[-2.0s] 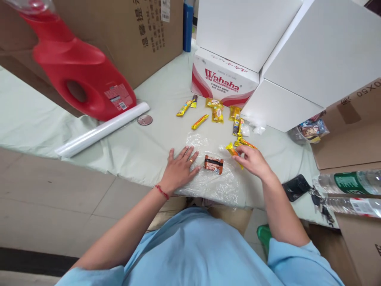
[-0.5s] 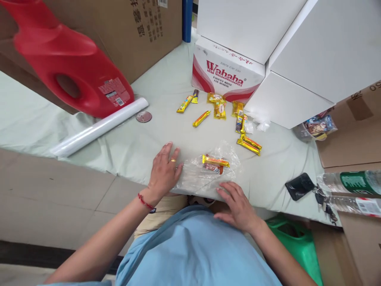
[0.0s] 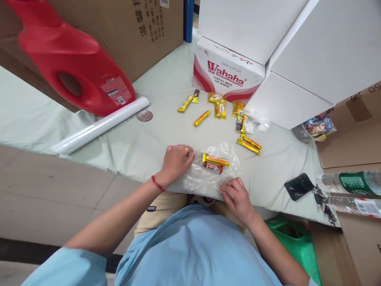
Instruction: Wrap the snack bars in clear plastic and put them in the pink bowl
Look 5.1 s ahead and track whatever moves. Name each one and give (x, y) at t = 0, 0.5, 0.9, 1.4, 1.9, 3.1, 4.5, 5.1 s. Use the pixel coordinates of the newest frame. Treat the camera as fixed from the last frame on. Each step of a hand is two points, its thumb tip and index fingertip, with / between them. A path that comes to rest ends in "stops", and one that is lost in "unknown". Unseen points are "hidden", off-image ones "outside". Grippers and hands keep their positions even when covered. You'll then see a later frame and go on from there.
yellow snack bar: (215, 161) (215, 161) (215, 160) (217, 160) (213, 161) (213, 160) (206, 163) (191, 159)
brown snack bar: (213, 167) (213, 167) (213, 167) (213, 167) (211, 165) (213, 166) hidden (191, 153)
clear plastic sheet: (211, 170) (212, 162) (208, 160) (206, 153) (209, 156) (205, 152) (202, 154) (196, 157)
left hand: (193, 154)/(192, 151) (177, 165)/(196, 155) (189, 155)/(189, 162) (176, 148)/(178, 148) (205, 156)/(204, 151) (208, 167)/(215, 158) (200, 165)/(210, 164) (176, 157)/(179, 156)
right hand: (223, 190)/(218, 190) (230, 161)/(228, 162) (225, 155)/(224, 158) (221, 157)/(219, 159) (223, 157)/(215, 157) (224, 146)/(223, 146) (211, 165)/(201, 159) (200, 163)/(188, 158)

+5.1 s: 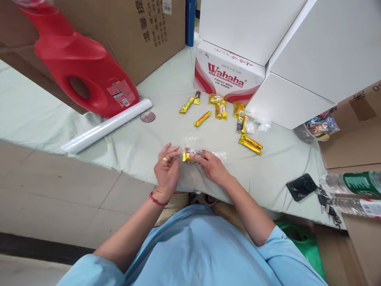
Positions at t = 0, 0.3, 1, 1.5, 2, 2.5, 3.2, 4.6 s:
yellow snack bar: (192, 158) (190, 158) (188, 160) (187, 162) (192, 159) (197, 157) hidden (277, 128)
brown snack bar: (192, 152) (192, 152) (192, 153) (191, 153) (198, 150) (199, 152) hidden (276, 125)
clear plastic sheet: (196, 155) (196, 155) (185, 158) (190, 157) (205, 154) (201, 156) hidden (275, 127)
left hand: (177, 156)/(180, 155) (184, 145)/(177, 129) (160, 139)/(157, 151) (174, 158)/(173, 154) (197, 161)/(198, 156) (195, 170)/(201, 157) (207, 182)/(209, 172) (188, 168)/(192, 164)
right hand: (201, 162)/(189, 157) (201, 163)/(190, 158) (203, 164)/(191, 158) (203, 165)/(190, 159) (205, 167)/(197, 157) (215, 157)/(216, 159) (171, 158)/(186, 154) (287, 127)/(285, 128)

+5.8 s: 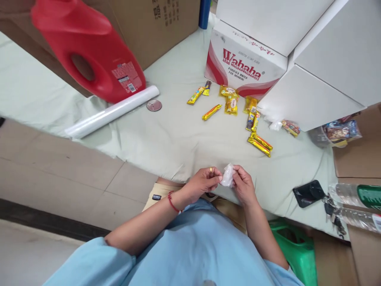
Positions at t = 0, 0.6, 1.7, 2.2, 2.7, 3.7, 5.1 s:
clear plastic sheet: (228, 176) (219, 173) (223, 181) (228, 175) (228, 171) (222, 164) (225, 174)
left hand: (227, 175)/(221, 179) (220, 174)/(213, 179) (221, 178)/(217, 186) (216, 172)/(212, 180) (225, 171)/(221, 176) (208, 163)/(213, 163) (221, 174)/(218, 174)
right hand: (232, 170)/(229, 169) (222, 178)/(222, 179) (235, 179)/(233, 182) (238, 173)/(239, 173) (237, 178)/(237, 176) (236, 176)/(243, 169) (225, 175)/(224, 175)

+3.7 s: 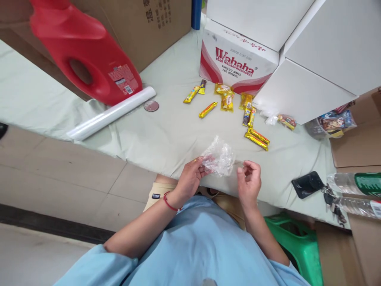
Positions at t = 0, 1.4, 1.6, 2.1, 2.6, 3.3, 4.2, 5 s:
clear plastic sheet: (218, 157) (221, 167) (220, 167) (219, 156) (214, 168) (212, 159) (208, 162) (209, 161)
left hand: (205, 157)/(210, 157) (218, 167)/(216, 168) (212, 162)/(209, 163) (193, 154)/(190, 152) (209, 166)/(214, 146) (199, 145)/(199, 150) (189, 160)/(193, 147) (185, 146)/(180, 149)
right hand: (233, 169)/(239, 162) (222, 169)/(221, 169) (232, 166)/(232, 166) (240, 170)/(242, 171) (230, 174)/(229, 174) (238, 169)/(235, 168) (227, 163)/(227, 162) (236, 166)/(235, 167)

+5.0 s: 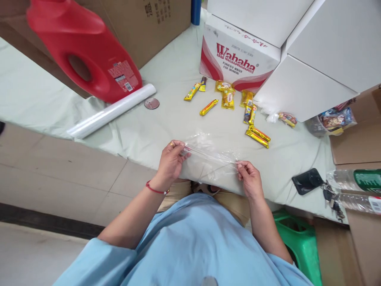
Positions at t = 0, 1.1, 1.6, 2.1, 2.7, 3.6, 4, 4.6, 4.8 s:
clear plastic sheet: (211, 159) (212, 151) (224, 151) (243, 156) (220, 154) (220, 161) (212, 151) (209, 144) (213, 146)
left hand: (187, 144)/(182, 146) (190, 129)/(192, 132) (207, 142)/(211, 145) (230, 143)/(226, 147) (194, 132)/(193, 142) (196, 153)/(199, 146) (191, 148)/(191, 144) (199, 147)/(202, 138) (198, 147)/(197, 133)
right hand: (237, 164)/(236, 164) (235, 136)/(236, 140) (244, 139)/(243, 141) (242, 144)/(241, 148) (247, 144)/(244, 146) (219, 135)/(221, 134) (215, 116)/(217, 120) (213, 155)/(210, 146) (231, 159)/(230, 148)

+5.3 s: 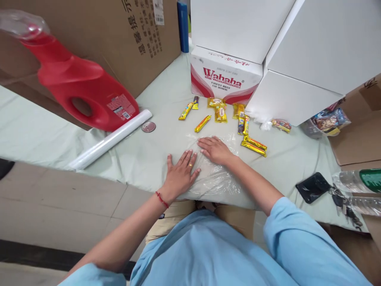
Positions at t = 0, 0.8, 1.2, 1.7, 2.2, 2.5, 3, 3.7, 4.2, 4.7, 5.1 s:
clear plastic sheet: (215, 168) (215, 168) (215, 168) (215, 168) (215, 168) (215, 168) (205, 162) (208, 159) (204, 161) (206, 167) (222, 167)
wide yellow snack packet: (220, 114) (224, 114) (204, 161) (216, 161) (204, 156) (202, 163) (202, 163) (206, 166) (208, 166) (205, 165) (215, 164)
left hand: (198, 169)/(198, 155) (193, 167)/(194, 153) (194, 167)/(195, 154) (189, 166)/(189, 154) (182, 165)/(182, 153) (182, 186)/(186, 167) (177, 169)/(180, 171) (202, 175)/(209, 168) (205, 172)/(210, 167) (180, 157)/(177, 154) (207, 165)/(209, 164)
right hand: (201, 150)/(196, 145) (226, 120)/(229, 118) (214, 170)/(210, 162) (219, 164)/(216, 156) (209, 160)/(205, 152) (218, 178)/(215, 163) (231, 176)/(227, 175) (220, 144)/(220, 137) (209, 158)/(203, 155) (209, 172)/(199, 169) (209, 178)/(202, 175)

